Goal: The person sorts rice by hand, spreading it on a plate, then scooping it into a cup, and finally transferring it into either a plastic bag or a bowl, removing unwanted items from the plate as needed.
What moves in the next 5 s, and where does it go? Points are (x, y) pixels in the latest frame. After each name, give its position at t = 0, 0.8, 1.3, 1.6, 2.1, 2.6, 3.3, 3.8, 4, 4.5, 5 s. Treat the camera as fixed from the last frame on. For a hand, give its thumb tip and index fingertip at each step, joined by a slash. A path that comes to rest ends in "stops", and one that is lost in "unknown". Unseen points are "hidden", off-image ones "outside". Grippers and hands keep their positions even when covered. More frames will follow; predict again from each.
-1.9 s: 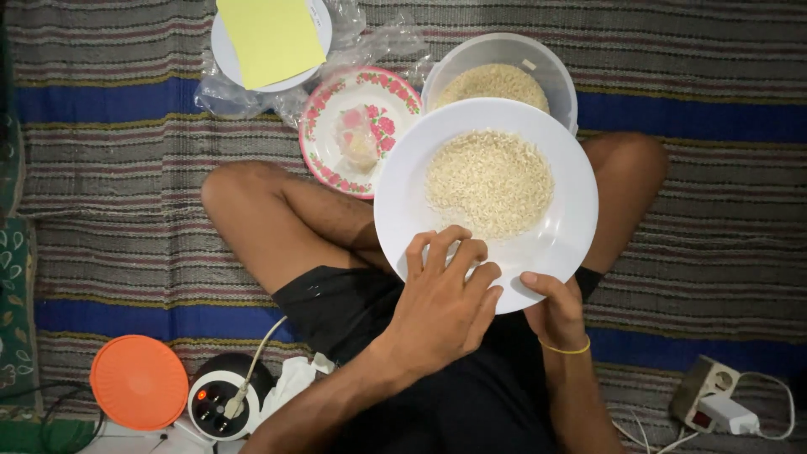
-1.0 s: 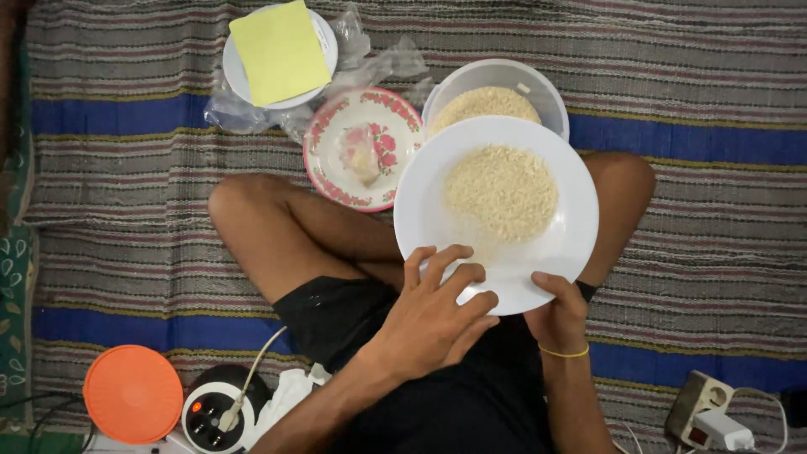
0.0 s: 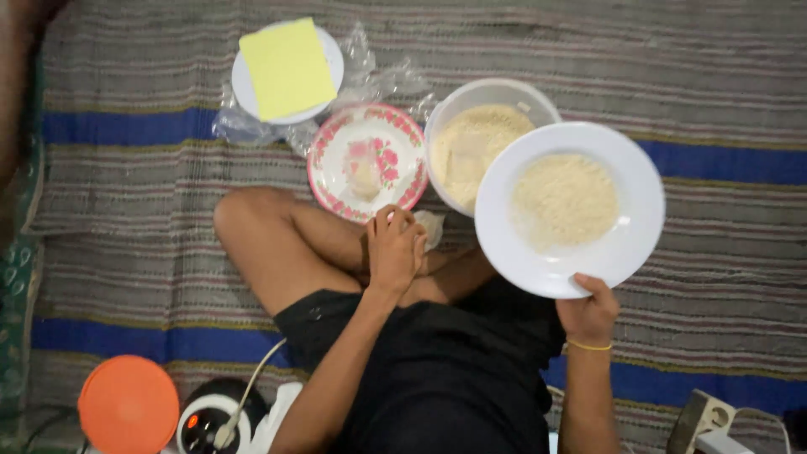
large white plate of rice: (570, 209) (556, 211) (530, 216) (507, 221) (499, 226) (495, 228) (497, 225) (496, 225) (493, 228) stops
left hand: (428, 234)/(421, 235) (419, 241)/(417, 238) (500, 310)/(496, 269) (517, 316)/(509, 280) (521, 315)/(515, 286) (542, 333)/(525, 285) (548, 326)/(536, 271) (548, 327)/(535, 283) (549, 331)/(534, 287) (508, 282)/(517, 255) (504, 279)/(513, 250)
right hand: (575, 289)/(592, 227) (570, 289)/(578, 229) (556, 306)/(564, 244) (543, 309)/(547, 249) (539, 314)/(542, 254) (540, 314)/(540, 257) (540, 316)/(539, 260) (541, 317)/(542, 257) (540, 317)/(539, 260) (536, 317)/(531, 261) (533, 317)/(532, 261)

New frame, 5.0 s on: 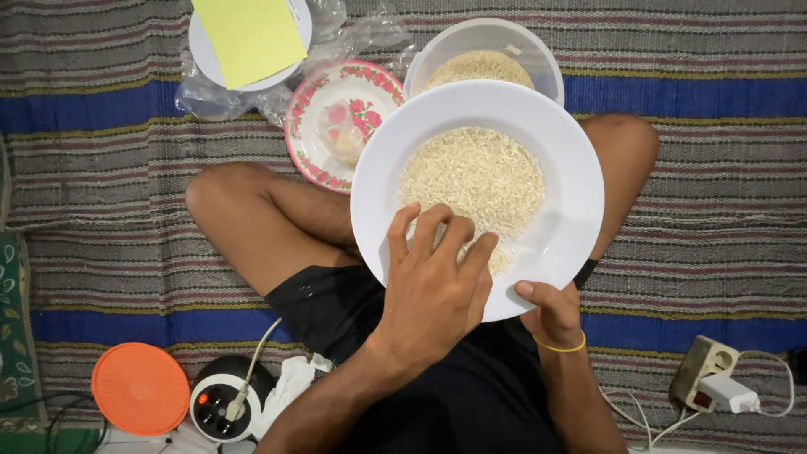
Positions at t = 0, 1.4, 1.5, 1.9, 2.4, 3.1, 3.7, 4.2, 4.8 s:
large white plate of rice: (478, 201) (510, 190) (534, 188) (569, 178) (536, 181) (499, 195) stops
left hand: (482, 265)/(491, 232) (405, 216)/(403, 216) (379, 204)/(374, 208) (406, 208)/(396, 205) (389, 197)/(385, 189) (471, 254)/(468, 235) (485, 272)/(479, 248) (489, 273)/(487, 243) (503, 273)/(494, 229)
right hand: (526, 296)/(526, 232) (526, 276)/(539, 271) (562, 283)/(569, 199) (587, 277)/(600, 193) (560, 280)/(578, 218) (535, 301)/(535, 223) (540, 298)/(550, 217) stops

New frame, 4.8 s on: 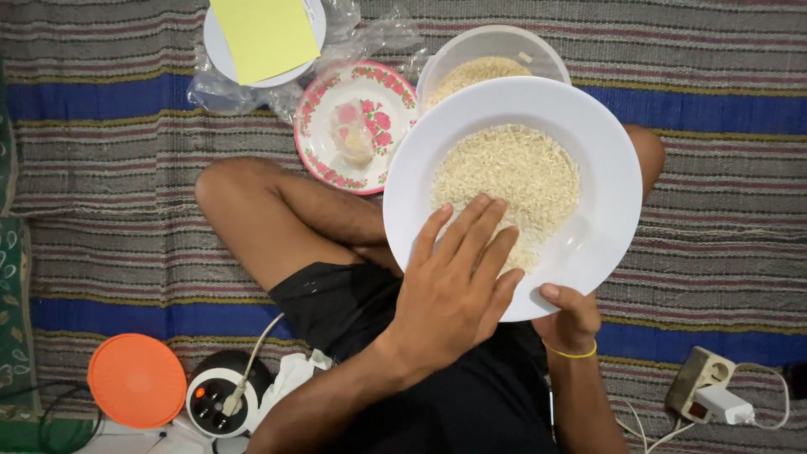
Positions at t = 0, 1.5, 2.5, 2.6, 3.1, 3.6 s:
large white plate of rice: (512, 198) (496, 203) stops
left hand: (518, 272)/(511, 228) (532, 288)/(540, 249) (530, 291)/(540, 255) (529, 284)/(533, 245) (535, 292)/(528, 228) (529, 293)/(522, 228)
right hand: (548, 298)/(557, 225) (569, 282)/(545, 234) (552, 290)/(537, 236) (551, 291)/(538, 232) (551, 294)/(538, 235) (554, 293)/(535, 239)

